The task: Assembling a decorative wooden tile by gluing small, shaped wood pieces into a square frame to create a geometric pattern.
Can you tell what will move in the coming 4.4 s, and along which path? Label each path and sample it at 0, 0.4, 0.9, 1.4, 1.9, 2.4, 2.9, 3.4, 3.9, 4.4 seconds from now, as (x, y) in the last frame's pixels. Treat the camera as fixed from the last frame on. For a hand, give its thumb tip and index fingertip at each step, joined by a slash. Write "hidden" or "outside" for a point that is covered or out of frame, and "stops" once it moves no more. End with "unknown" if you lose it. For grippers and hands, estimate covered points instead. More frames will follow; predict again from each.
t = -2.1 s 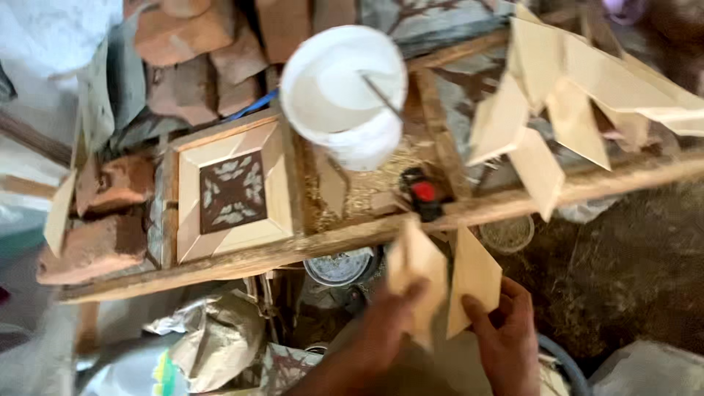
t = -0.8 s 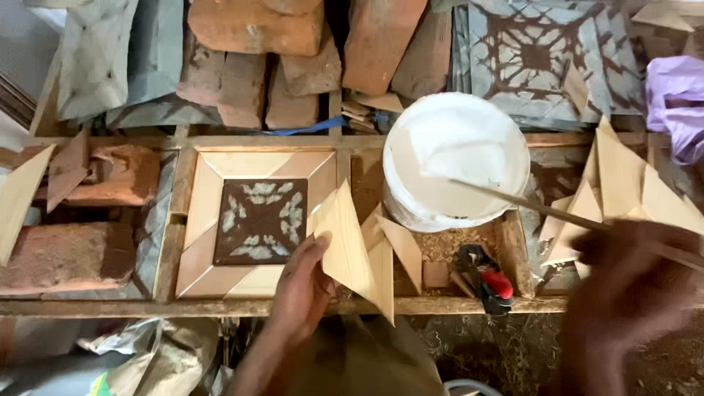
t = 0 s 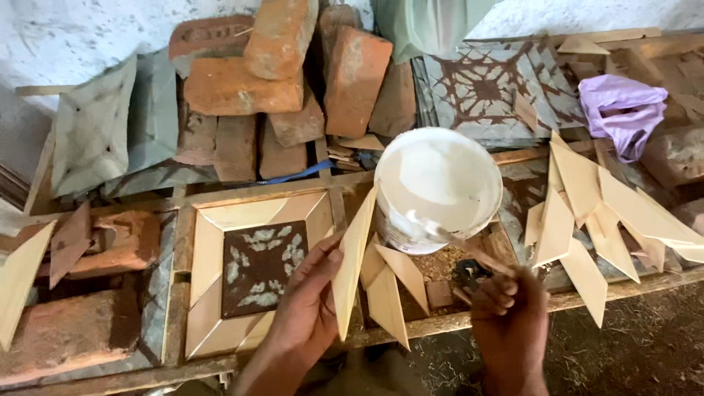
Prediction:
pale trapezoid wood piece: (352, 262) (349, 277) (348, 244) (343, 248) (287, 260) (298, 260) (300, 259) (299, 259) (299, 258) (284, 248)
pale trapezoid wood piece: (386, 305) (386, 305) (386, 305) (386, 305) (386, 305) (386, 305) (388, 296) (402, 298) (397, 283) (405, 278)
thin wooden glue stick: (473, 251) (462, 252) (445, 278) (445, 233) (494, 205) stops
left hand: (337, 256)/(348, 234) (333, 266)/(351, 242) (320, 246)/(334, 217) (318, 246)/(330, 221) (261, 261)/(259, 242) (284, 259)/(277, 242) (292, 269)/(278, 247) (290, 268)/(279, 246) (289, 264)/(277, 246) (267, 252)/(263, 241)
right hand: (516, 265)/(520, 283) (511, 253)/(492, 256) (488, 276)/(467, 280) (466, 272)/(475, 265) (484, 244)/(481, 241) (432, 290)/(435, 281) (393, 321)/(406, 317) (414, 330)/(424, 319) (407, 317)/(419, 309) (411, 313)/(423, 305)

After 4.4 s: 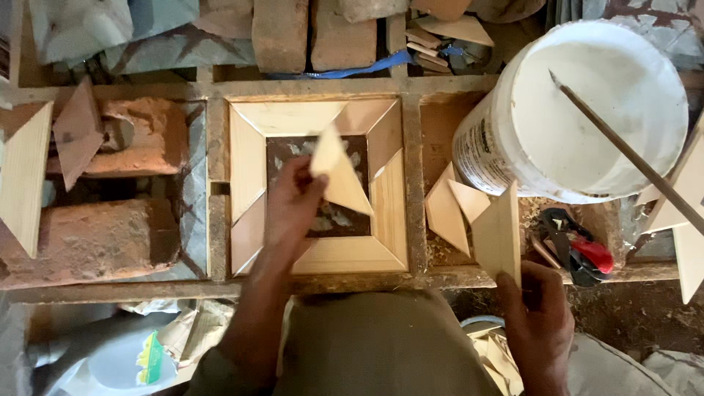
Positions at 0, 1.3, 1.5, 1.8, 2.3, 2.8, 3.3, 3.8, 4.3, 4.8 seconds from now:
pale trapezoid wood piece: (339, 172) (316, 153) (318, 151) (318, 153) (322, 153) (315, 154) stops
pale trapezoid wood piece: (498, 235) (485, 228) (485, 224) (484, 228) (500, 250) (441, 274) (477, 345) (499, 320) (481, 324) (499, 322)
small black and red hand plane: (575, 244) (575, 244) (575, 244) (575, 244) (575, 244) (575, 244) (575, 245) (539, 366) (534, 301) (533, 276)
left hand: (326, 180)/(318, 163) (315, 164)/(339, 175) (319, 166)/(337, 186) (321, 172)/(308, 180) (323, 180)/(315, 164) (415, 251)/(424, 237) (474, 313)/(477, 301) (482, 292)/(495, 308) (477, 288)/(489, 299) (492, 289)/(505, 301)
right hand: (501, 279)/(515, 269) (494, 268)/(508, 258) (496, 265)/(507, 253) (495, 271)/(507, 261) (494, 292)/(510, 279) (444, 322)/(448, 306) (555, 260)/(578, 249) (537, 395)/(553, 376) (534, 333)/(556, 315) (531, 316)/(556, 300)

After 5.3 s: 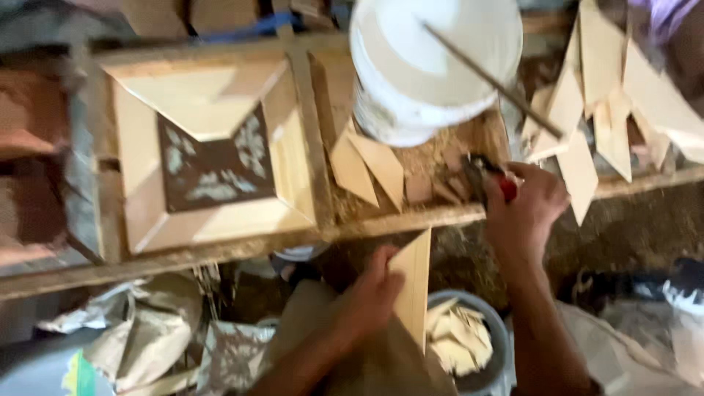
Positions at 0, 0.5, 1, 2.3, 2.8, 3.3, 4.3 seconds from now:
pale trapezoid wood piece: (412, 286) (329, 265) (308, 189) (333, 145) (325, 88) (331, 127) (290, 157)
thin wooden glue stick: (492, 80) (491, 76) (489, 157) (454, 135) (427, 182) (477, 97) (419, 163)
left hand: (404, 262)/(402, 254) (297, 256)/(306, 230) (268, 182)/(281, 152) (310, 101)/(337, 87) (279, 64)/(307, 39) (290, 91)/(318, 71) (237, 86)/(264, 63)
right hand: (483, 188)/(501, 169) (502, 87)/(481, 100) (512, 182)/(514, 191) (482, 129)/(482, 140) (448, 167)/(444, 158) (510, 105)/(496, 90) (458, 139)/(431, 133)

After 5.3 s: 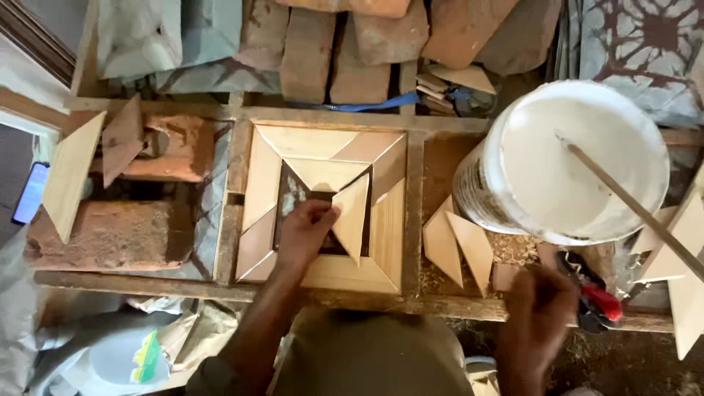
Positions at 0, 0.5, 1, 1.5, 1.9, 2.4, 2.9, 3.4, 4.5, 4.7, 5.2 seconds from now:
pale trapezoid wood piece: (352, 217) (357, 209) (358, 201) (354, 206) stops
pale trapezoid wood piece: (473, 249) (473, 249) (473, 249) (473, 249) (469, 239) (463, 310) (311, 234) (327, 242) (325, 238) stops
left hand: (338, 212)/(336, 211) (343, 216)/(335, 211) (338, 219)/(334, 206) (335, 228)/(333, 214) (339, 250)/(344, 235) (348, 263)/(362, 250) (279, 233)/(289, 228) (299, 242)/(301, 223) (301, 236)/(312, 218) (312, 253)/(314, 216) (309, 224)/(315, 209)
right hand: (529, 278)/(538, 277) (379, 268)/(373, 249) (358, 233)/(356, 224) (398, 251)/(393, 241) (463, 248)/(486, 225) (451, 281)/(490, 290) (418, 308)/(439, 272) (410, 308)/(418, 277) (365, 272)/(354, 248) (371, 268)/(366, 249) (358, 249)/(361, 236)

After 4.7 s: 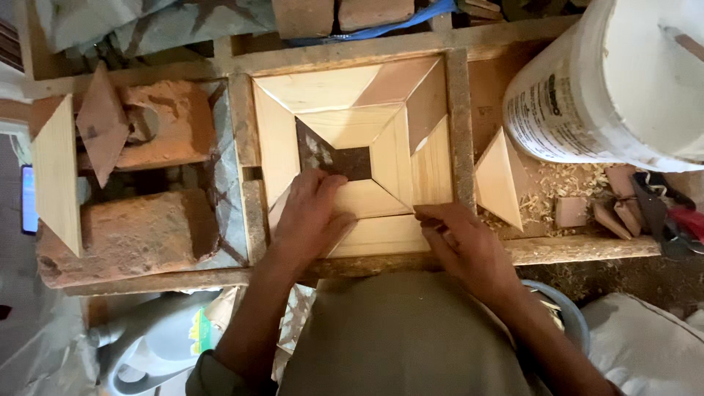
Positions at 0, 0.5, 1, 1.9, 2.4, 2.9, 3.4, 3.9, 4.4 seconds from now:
pale trapezoid wood piece: (497, 179) (497, 179) (497, 179) (497, 179) (497, 179) (497, 179) (501, 184) (362, 194) (319, 171)
left hand: (349, 220)/(345, 179) (343, 190)/(346, 171) (330, 199)/(335, 183) (321, 209)/(321, 179) (294, 206)/(300, 183) (333, 215)/(337, 190) (340, 215)/(339, 186) (335, 221)/(332, 213) (323, 212)/(306, 186)
right hand: (426, 231)/(417, 210) (404, 209)/(405, 194) (402, 208)/(401, 203) (451, 198)/(445, 186) (465, 218)/(457, 203) (517, 205)/(521, 188) (493, 204)/(516, 195) (427, 194)/(464, 159) (336, 184)/(344, 167)

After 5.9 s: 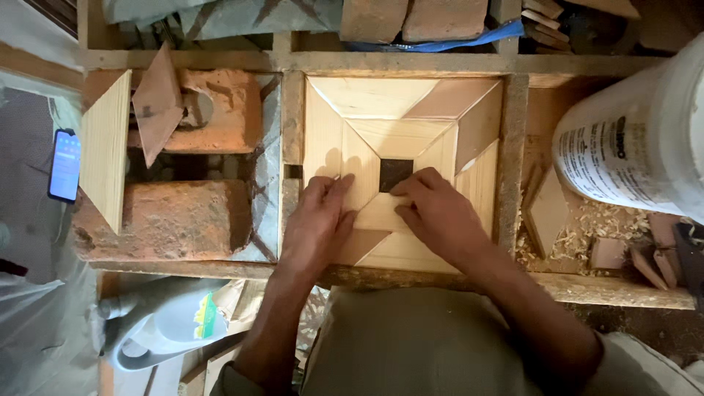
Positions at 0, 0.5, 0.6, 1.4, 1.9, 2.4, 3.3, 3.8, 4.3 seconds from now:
pale trapezoid wood piece: (388, 213) (394, 215) (392, 215) (486, 116) (408, 103) stops
pale trapezoid wood piece: (360, 171) (361, 161) (357, 157) (364, 178) (386, 200) (399, 205) (415, 221) (415, 221) (422, 234)
left hand: (351, 213)/(350, 178) (382, 183)/(346, 137) (369, 183)/(334, 140) (373, 192)/(345, 149) (374, 210)/(367, 192) (370, 206)/(367, 177) (361, 224)/(363, 196) (390, 225)/(394, 194) (404, 211)/(400, 211)
right hand: (406, 204)/(398, 189) (399, 208)/(392, 186) (398, 204)/(389, 184) (523, 129)/(517, 119) (431, 204)/(434, 182) (480, 222)/(475, 199) (492, 266)/(485, 245) outside outside

